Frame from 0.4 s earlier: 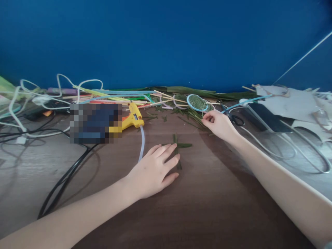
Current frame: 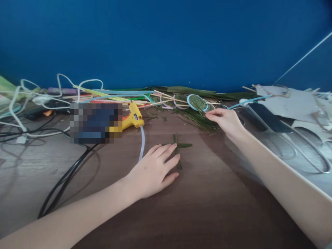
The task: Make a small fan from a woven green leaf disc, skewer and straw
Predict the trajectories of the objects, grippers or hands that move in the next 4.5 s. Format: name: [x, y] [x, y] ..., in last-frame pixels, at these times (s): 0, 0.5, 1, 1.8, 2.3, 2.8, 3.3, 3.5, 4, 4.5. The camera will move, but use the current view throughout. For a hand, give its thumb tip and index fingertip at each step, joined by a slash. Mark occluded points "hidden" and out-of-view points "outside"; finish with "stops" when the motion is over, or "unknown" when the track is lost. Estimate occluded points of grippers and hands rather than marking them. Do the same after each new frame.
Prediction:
short green leaf strip: hidden hidden [201, 136] [199, 139] [199, 141] [200, 145] [198, 145] [187, 141] [190, 149] [185, 149]
right hand: [206, 116]/[206, 116] [208, 115]/[208, 113] [195, 134]/[191, 132] [195, 144]/[194, 144] [194, 145]/[195, 145] [192, 141]/[195, 144] [190, 140]/[193, 143] [189, 138]/[192, 141] [191, 145]/[189, 147] [187, 156]/[182, 140]

